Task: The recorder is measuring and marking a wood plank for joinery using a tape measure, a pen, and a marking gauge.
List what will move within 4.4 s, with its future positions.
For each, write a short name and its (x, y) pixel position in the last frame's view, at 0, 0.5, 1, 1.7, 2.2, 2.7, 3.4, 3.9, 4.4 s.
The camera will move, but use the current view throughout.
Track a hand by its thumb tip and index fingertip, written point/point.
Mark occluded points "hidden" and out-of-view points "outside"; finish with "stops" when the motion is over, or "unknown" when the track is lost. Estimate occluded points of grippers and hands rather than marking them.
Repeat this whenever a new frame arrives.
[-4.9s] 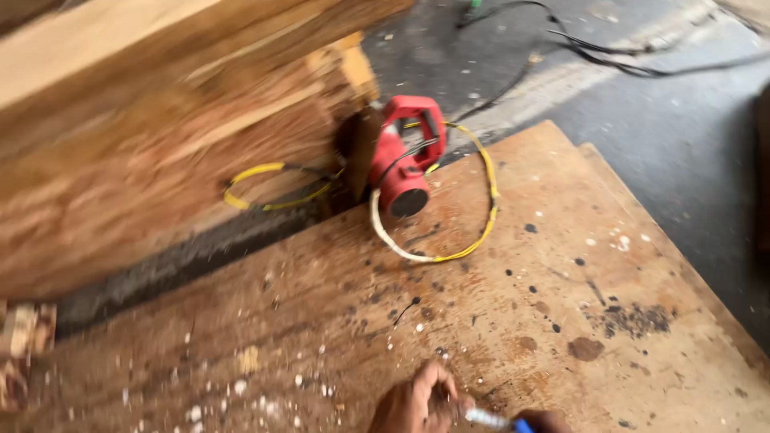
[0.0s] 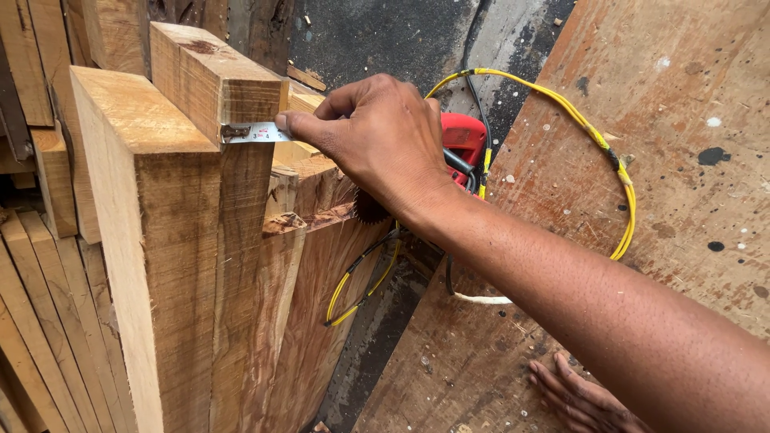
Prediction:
blue and silver tape measure: (267, 131) (257, 155) (210, 170) outside outside outside hidden outside hidden
right hand: (289, 119)/(323, 126) (282, 142)/(317, 141) (249, 157)/(292, 155) outside outside outside outside outside outside

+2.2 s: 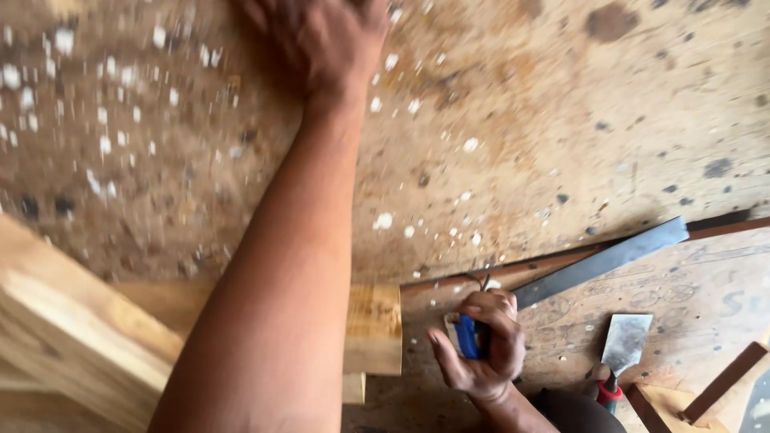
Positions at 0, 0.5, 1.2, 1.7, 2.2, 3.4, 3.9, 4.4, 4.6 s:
blue and silver tape measure: (469, 336) (466, 401) outside (440, 415) hidden outside stops
short flat wood plank: (84, 331) (84, 331) (84, 331) (141, 360) (126, 375) outside outside outside outside
left hand: outside outside (207, 384)/(226, 383) outside/(236, 390) outside/(211, 402) outside outside outside outside
right hand: (431, 329)/(473, 310) (436, 337)/(473, 339) (434, 405)/(433, 387) (449, 393)/(455, 385) (429, 413)/(432, 398) outside outside outside outside

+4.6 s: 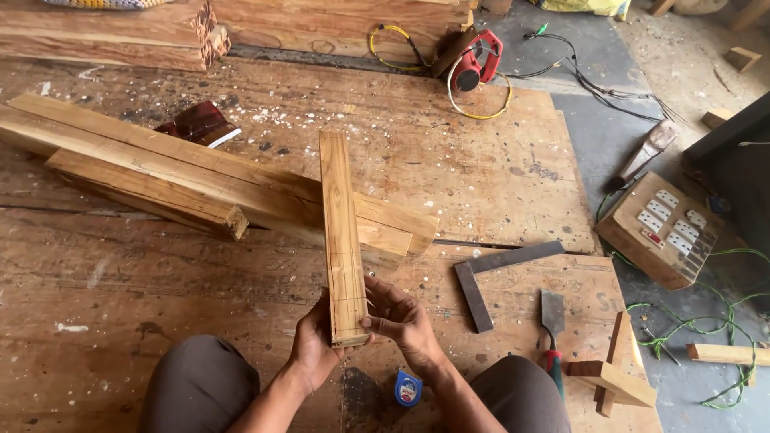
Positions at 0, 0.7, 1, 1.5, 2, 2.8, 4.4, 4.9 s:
short flat wood plank: (342, 238) (344, 232) (346, 224) (362, 229) (392, 221) (360, 223) (374, 211) (374, 211)
blue and white pen: hidden hidden hidden hidden hidden outside (628, 377) hidden
left hand: (325, 292)/(356, 295) (329, 287)/(359, 291) (336, 293)/(355, 291) (362, 287)/(356, 279) (400, 309)/(365, 266) (344, 275)/(345, 275) unknown
right hand: (363, 321)/(365, 276) (366, 318)/(369, 272) (363, 324)/(380, 269) (391, 288)/(382, 278) (401, 297)/(375, 292) (407, 272)/(416, 261) (569, 384)/(582, 371) unknown

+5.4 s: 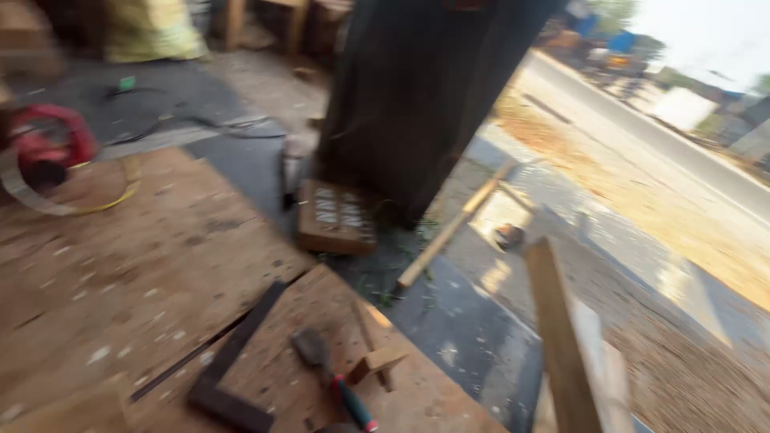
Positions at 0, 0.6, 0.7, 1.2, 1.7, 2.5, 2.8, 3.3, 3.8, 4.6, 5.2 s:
blue and white pen: hidden (198, 291) (189, 293) (219, 274) outside outside outside outside outside outside outside
left hand: (87, 383)/(77, 381) outside outside outside outside outside outside outside outside outside outside
right hand: (154, 389)/(133, 408) (290, 278)/(306, 269) (285, 279)/(300, 269) (323, 244)/(317, 253) (174, 369)/(180, 362) (152, 388)/(143, 383) (161, 378)/(151, 375) (109, 405)/(103, 395) (158, 366)/(151, 370) (143, 380)/(142, 373) (167, 391)/(135, 401)

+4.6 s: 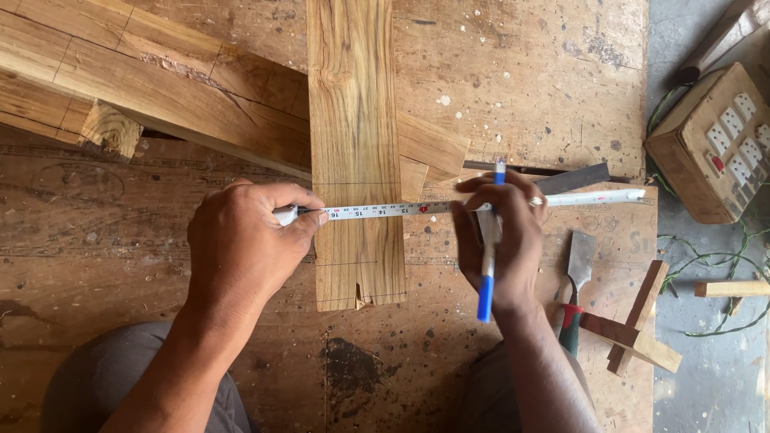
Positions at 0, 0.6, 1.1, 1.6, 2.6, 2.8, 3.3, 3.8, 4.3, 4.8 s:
blue and white pen: (492, 241) (505, 273) (499, 259) (507, 239) (463, 245) stops
right hand: (456, 205)/(469, 205) (474, 240)/(440, 220) (464, 232)/(446, 213) (446, 220)/(436, 214) (396, 233)/(397, 221) (393, 232)/(394, 220) stops

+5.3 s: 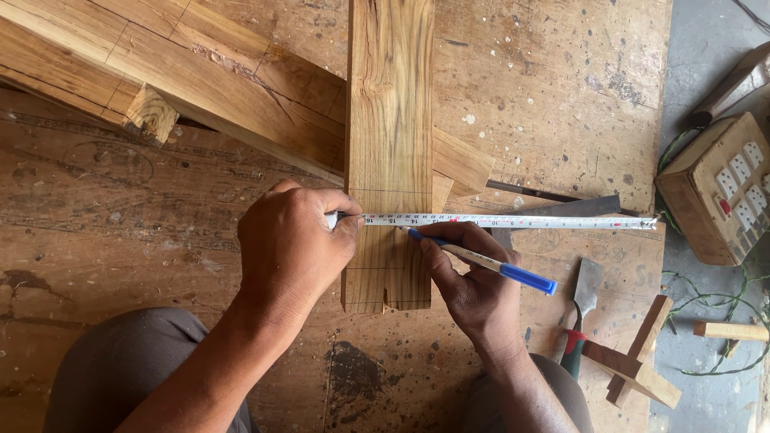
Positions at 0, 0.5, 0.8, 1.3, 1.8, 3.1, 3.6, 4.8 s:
blue and silver tape measure: (331, 220) (331, 220) (330, 219) (331, 218) (313, 196) hidden (371, 363) (327, 400)
blue and white pen: (480, 259) (481, 258) (481, 258) (481, 256) (624, 245) (414, 348) stops
wooden marking gauge: (635, 364) (635, 364) (635, 364) (635, 364) (635, 364) (635, 364) (613, 363) (535, 256)
left hand: (354, 220)/(350, 213) (354, 220)/(350, 213) (354, 219)/(350, 212) (355, 219)/(350, 211) (341, 205)/(343, 197) (339, 337)/(343, 318) (389, 377)/(386, 364) (348, 224)/(356, 232)
right hand: (423, 245)/(425, 231) (425, 245)/(425, 231) (426, 246)/(424, 232) (427, 245)/(425, 231) (562, 229)/(545, 230) (600, 304)/(611, 305) (616, 385)/(635, 365) (567, 282)/(538, 254)

